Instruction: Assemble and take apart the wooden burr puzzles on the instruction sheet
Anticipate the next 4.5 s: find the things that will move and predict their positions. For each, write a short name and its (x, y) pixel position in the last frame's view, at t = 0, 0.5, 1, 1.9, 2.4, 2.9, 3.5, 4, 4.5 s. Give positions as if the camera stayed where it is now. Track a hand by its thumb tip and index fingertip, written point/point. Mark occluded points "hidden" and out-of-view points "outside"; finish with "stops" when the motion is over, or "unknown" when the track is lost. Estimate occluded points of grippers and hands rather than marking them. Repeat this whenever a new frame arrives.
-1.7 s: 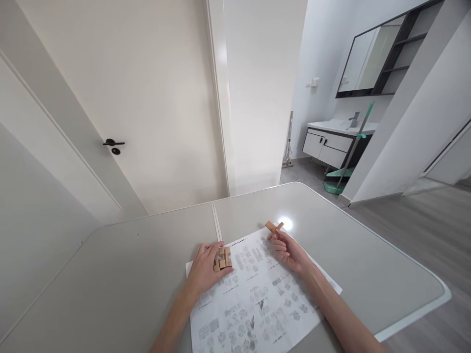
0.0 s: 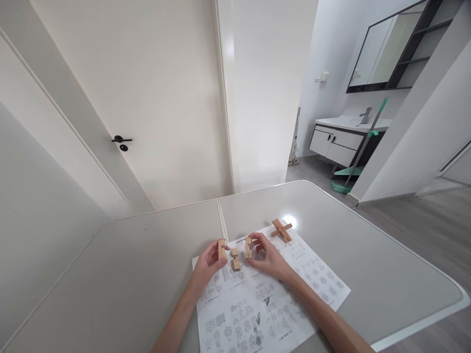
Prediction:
light notched wooden puzzle bar: (249, 248) (251, 245) (249, 248) (251, 246) (249, 248) (247, 251) (247, 252) (245, 256) (242, 262)
light notched wooden puzzle bar: (222, 249) (221, 253) (227, 246) (227, 245) (234, 247) (235, 253) (227, 256) (234, 256) (236, 256)
left hand: (226, 255)/(226, 244) (215, 243)/(233, 254) (225, 250)/(224, 253) (229, 252)/(233, 248) (233, 253)/(235, 257) (231, 252)/(230, 259) (224, 248)/(227, 258) (230, 249)/(236, 257) (237, 257)/(237, 269)
right hand: (249, 260)/(249, 239) (248, 256)/(249, 237) (247, 259)/(247, 240) (252, 257)/(249, 237) (250, 260)/(247, 237) (251, 263)/(246, 240) (248, 263)/(246, 240) (243, 269)/(244, 245) (244, 275)/(239, 251)

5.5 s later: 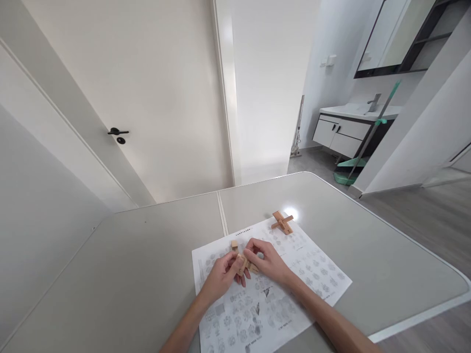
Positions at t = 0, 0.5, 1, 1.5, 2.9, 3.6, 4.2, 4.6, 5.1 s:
light notched wooden puzzle bar: (244, 264) (244, 263) (242, 261) (242, 261) (234, 253) (234, 252) (236, 255) stops
light notched wooden puzzle bar: (235, 247) (235, 247) (235, 247) (235, 247) (230, 260) (231, 258) (235, 263) (237, 264) hidden
left hand: (242, 257)/(246, 265) (245, 260)/(246, 267) (246, 262)/(248, 267) (246, 262)/(248, 267) (226, 244)/(230, 246) (239, 262)/(237, 244) (247, 272)/(237, 246) stops
right hand: (244, 249)/(250, 259) (244, 252)/(250, 260) (243, 252)/(251, 261) (243, 252)/(250, 262) (243, 256)/(243, 247) (244, 257)/(243, 252) (245, 253)/(246, 249) (244, 252)/(241, 251) (243, 248)/(251, 266)

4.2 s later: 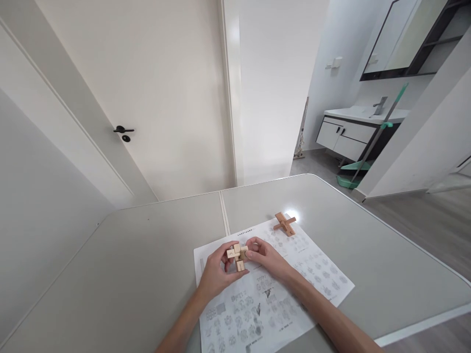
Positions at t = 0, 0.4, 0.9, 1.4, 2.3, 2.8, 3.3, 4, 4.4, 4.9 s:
light notched wooden puzzle bar: (238, 255) (240, 257) (240, 257) (264, 227) (266, 223) stops
left hand: (249, 271)/(239, 245) (250, 272)/(241, 246) (249, 270)/(241, 243) (237, 253)/(235, 243) (236, 250)/(238, 253) (227, 242)/(228, 244) (217, 236)/(218, 239) stops
right hand: (247, 253)/(248, 249) (246, 252)/(243, 250) (246, 248)/(253, 266) (266, 225)/(264, 235) (245, 252)/(246, 256) (242, 258)/(244, 265) (242, 257)/(246, 262) (250, 242)/(253, 248) (276, 221)/(273, 238) (287, 220)/(284, 233)

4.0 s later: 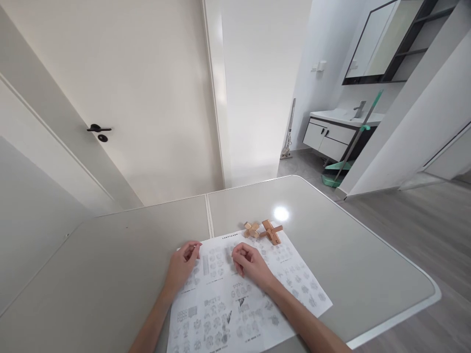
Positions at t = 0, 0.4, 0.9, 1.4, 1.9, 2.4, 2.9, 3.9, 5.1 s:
dark flat slotted puzzle piece: (271, 232) (271, 232) (271, 231) (270, 231) (270, 230) (246, 243) (230, 266) (229, 259) (233, 253)
dark flat slotted puzzle piece: hidden hidden hidden hidden hidden hidden (226, 273) (224, 259) (196, 251)
dark flat notched puzzle piece: hidden hidden hidden hidden hidden hidden (226, 255) (229, 246) (233, 240)
left hand: (200, 246)/(201, 249) (201, 246)/(202, 249) (201, 247)/(202, 250) (201, 249)/(203, 251) (201, 249)/(203, 252) (216, 260)/(217, 252) (232, 287)/(229, 251) (229, 277)/(222, 246) (202, 255)/(199, 243)
right hand: (233, 254)/(236, 259) (260, 230)/(257, 247) (271, 227)/(268, 242) (271, 227)/(268, 239) (267, 226)/(262, 237) (238, 248)/(240, 266) (226, 273)/(235, 286) (226, 270)/(235, 281) (227, 260)/(238, 276)

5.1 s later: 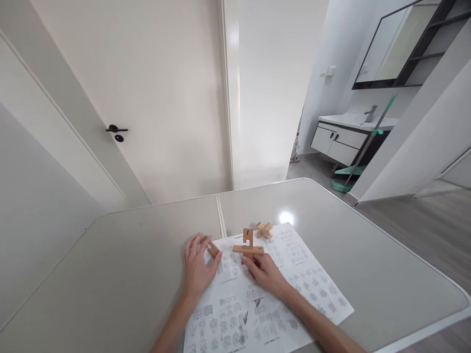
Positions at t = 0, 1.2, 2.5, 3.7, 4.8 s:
dark flat slotted puzzle piece: (248, 250) (241, 265) (245, 266) (245, 271) (221, 259)
dark flat slotted puzzle piece: (210, 247) (210, 247) (210, 247) (218, 257) (215, 264)
dark flat notched puzzle piece: (248, 237) (232, 255) (198, 247) hidden hidden
left hand: (217, 251)/(213, 239) (233, 258)/(234, 265) (198, 242)/(201, 252) (222, 266)/(220, 242) (229, 266)/(224, 246)
right hand: (243, 257)/(253, 274) (243, 262)/(240, 260) (249, 251)/(246, 257) (243, 258)/(242, 258) (243, 260)/(241, 256)

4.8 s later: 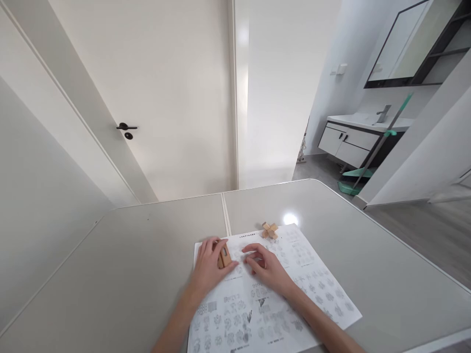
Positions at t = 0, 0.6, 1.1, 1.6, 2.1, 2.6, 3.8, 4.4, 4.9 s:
dark flat slotted puzzle piece: (226, 256) (211, 248) (208, 243) stops
dark flat slotted puzzle piece: (220, 260) (208, 254) (201, 250) stops
light notched wooden puzzle bar: (270, 230) (270, 230) (270, 230) (270, 230) (270, 230) (269, 229) (242, 258) (244, 263) (247, 274)
left hand: (233, 263)/(228, 243) (218, 247)/(210, 234) (249, 278)/(249, 282) (248, 278)/(249, 282) (248, 278)/(250, 281) (250, 279)/(251, 282) (247, 270)/(240, 252) (247, 277)/(241, 252) (249, 292)/(245, 265)
right hand: (248, 258)/(245, 254) (250, 253)/(248, 256) (251, 252)/(249, 256) (254, 247)/(251, 258) (268, 232)/(260, 241) (271, 230)/(270, 238) (252, 255)/(255, 271) (253, 258)/(251, 274) (250, 287)/(251, 290)

